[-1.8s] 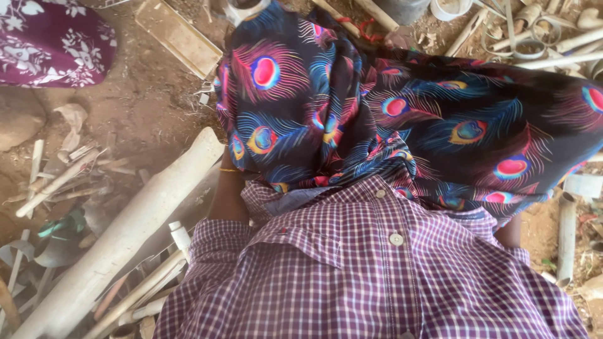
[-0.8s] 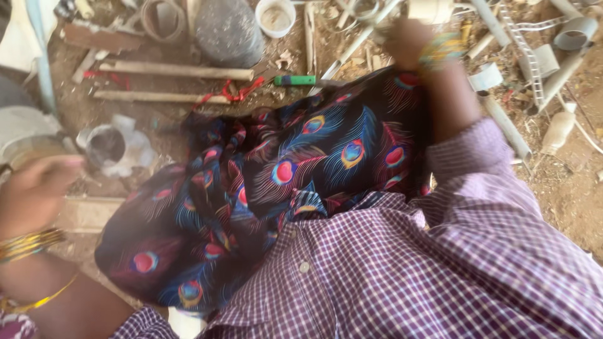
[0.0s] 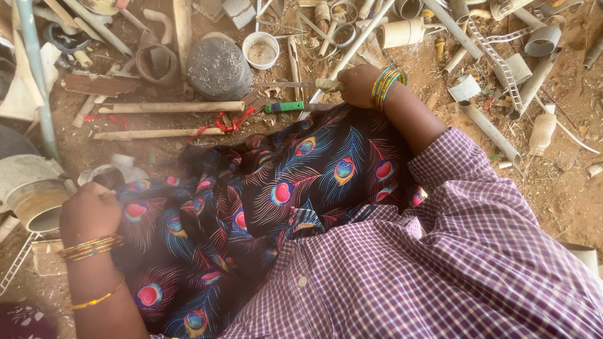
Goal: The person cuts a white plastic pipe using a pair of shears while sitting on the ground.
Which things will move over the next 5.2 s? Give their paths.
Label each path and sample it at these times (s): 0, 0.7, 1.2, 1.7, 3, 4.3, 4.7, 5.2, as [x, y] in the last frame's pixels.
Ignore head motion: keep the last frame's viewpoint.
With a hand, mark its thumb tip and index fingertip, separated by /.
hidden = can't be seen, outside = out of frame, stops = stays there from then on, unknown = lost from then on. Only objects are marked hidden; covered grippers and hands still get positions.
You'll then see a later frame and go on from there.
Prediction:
white plastic pipe: [171, 107] [171, 107] [171, 107] [171, 107] [171, 107] hidden hidden [138, 132]
knife with cloth-wrapped handle: [316, 85] [252, 75] [259, 101] hidden [308, 44] [311, 51] [290, 44] [172, 133]
left hand: [113, 193]/[109, 197] [243, 165]/[232, 163] [244, 131]/[240, 128] [278, 181]/[272, 146] [275, 119]/[272, 122] [262, 85]/[259, 86] unknown
right hand: [344, 87]/[349, 89] [283, 82]/[280, 71] [288, 104]/[291, 99] [302, 86]/[307, 81] [324, 55]/[323, 51] [326, 59]/[337, 52] [289, 58]/[296, 55] [194, 146]/[185, 128]

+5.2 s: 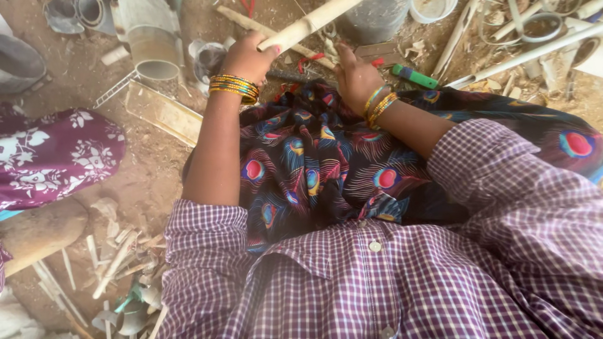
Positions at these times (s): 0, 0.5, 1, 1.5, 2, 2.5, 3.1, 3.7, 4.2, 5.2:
white plastic pipe: [306, 24] [309, 32] [294, 38] [307, 37] [320, 36] [330, 35] [315, 41] [315, 42] [316, 44] [312, 35]
knife with cloth-wrapped handle: [327, 42] [331, 55] [373, 31] [367, 41] [316, 76] [384, 34] [384, 33] [360, 51] [384, 37] [395, 22]
left hand: [277, 47]/[270, 46] [280, 52]/[274, 53] [271, 46]/[272, 65] [270, 57]/[267, 67] [284, 73]/[271, 64] [291, 70]/[283, 62] [284, 68]/[276, 59] [288, 78]/[273, 61] [279, 78]/[269, 55] [281, 64]/[283, 38]
right hand: [338, 67]/[341, 45] [365, 75]/[356, 54] [366, 65]/[371, 57] [361, 74]/[372, 58] [349, 96]/[349, 81] [385, 56]/[394, 50] [393, 65]/[391, 45] [377, 67]/[373, 53] [383, 65]/[387, 57] [381, 50]/[382, 45]

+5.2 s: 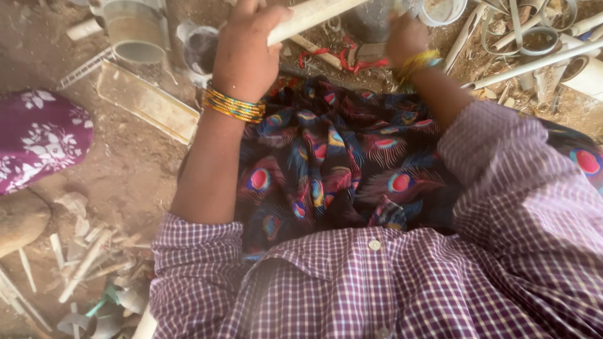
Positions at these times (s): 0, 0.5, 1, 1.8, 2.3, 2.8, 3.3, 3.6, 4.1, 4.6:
white plastic pipe: [316, 12] [303, 16] [298, 16] [337, 8] [335, 10] [336, 16] [325, 19] [302, 22] [299, 22] [311, 22]
knife with cloth-wrapped handle: [398, 8] [358, 21] [340, 42] [365, 34] [388, 17] [399, 22] [377, 43] [418, 20] [413, 24] [411, 26]
left hand: [280, 43]/[284, 12] [285, 35]/[282, 12] [284, 32]/[261, 11] [306, 38]/[290, 23] [297, 46]/[283, 31] [281, 31]/[269, 16] [283, 28]/[263, 19] [286, 32]/[261, 18] [284, 36]/[261, 18] [283, 42]/[262, 14]
right hand: [381, 37]/[383, 33] [365, 36]/[378, 21] [360, 53]/[366, 47] [382, 49]/[384, 56] [379, 41]/[382, 48] [374, 64]/[385, 51] [374, 66]/[377, 65] [401, 43]/[408, 42] [391, 31]/[397, 41] [385, 39]/[398, 38]

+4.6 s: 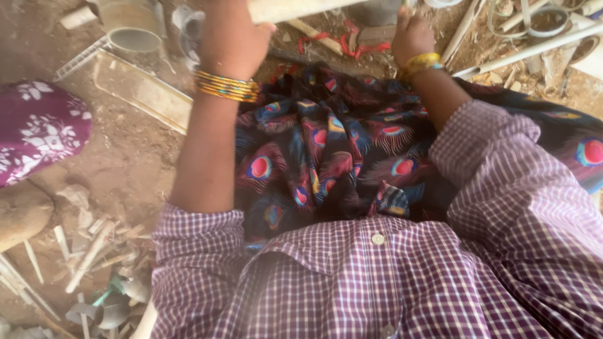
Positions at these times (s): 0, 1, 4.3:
white plastic pipe: [300, 7] [284, 9] hidden
knife with cloth-wrapped handle: [407, 9] [357, 27] [327, 28]
right hand: [380, 24]/[394, 23] [360, 53]/[368, 17] [352, 44]/[355, 31]

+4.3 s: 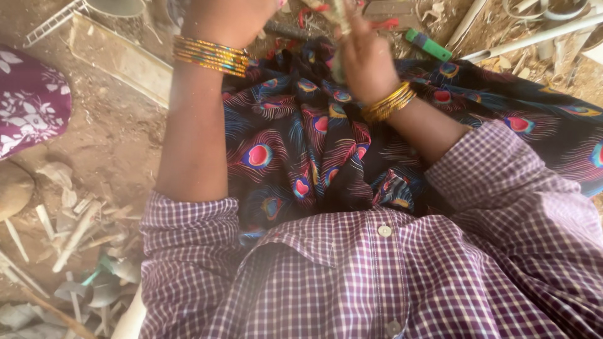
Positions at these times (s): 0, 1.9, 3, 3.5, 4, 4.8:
white plastic pipe: hidden hidden [280, 3] [275, 1] outside outside
knife with cloth-wrapped handle: [337, 14] hidden hidden hidden hidden [360, 7]
right hand: [363, 32]/[367, 18] [373, 44]/[377, 37] [376, 44]/[378, 35] [387, 37]/[389, 27] [381, 35]/[386, 32] [371, 39]/[373, 26]

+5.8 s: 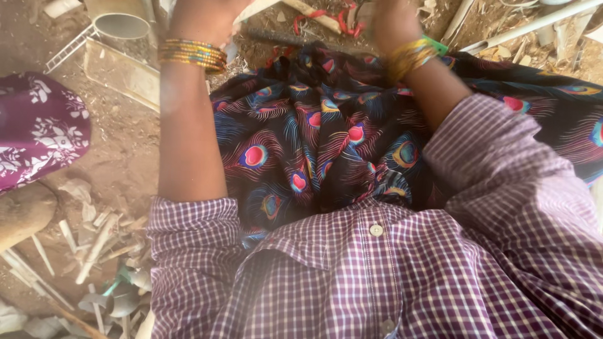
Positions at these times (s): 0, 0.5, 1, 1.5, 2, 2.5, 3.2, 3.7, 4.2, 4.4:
knife with cloth-wrapped handle: hidden hidden hidden outside outside outside outside outside outside [299, 24]
right hand: [369, 31]/[373, 26] [377, 9]/[384, 0] [373, 7]/outside outside [360, 9]/[358, 7] [356, 19]/[359, 13] [371, 4]/outside [356, 36]/[373, 1] [349, 35]/[352, 21] [328, 52]/[326, 22]

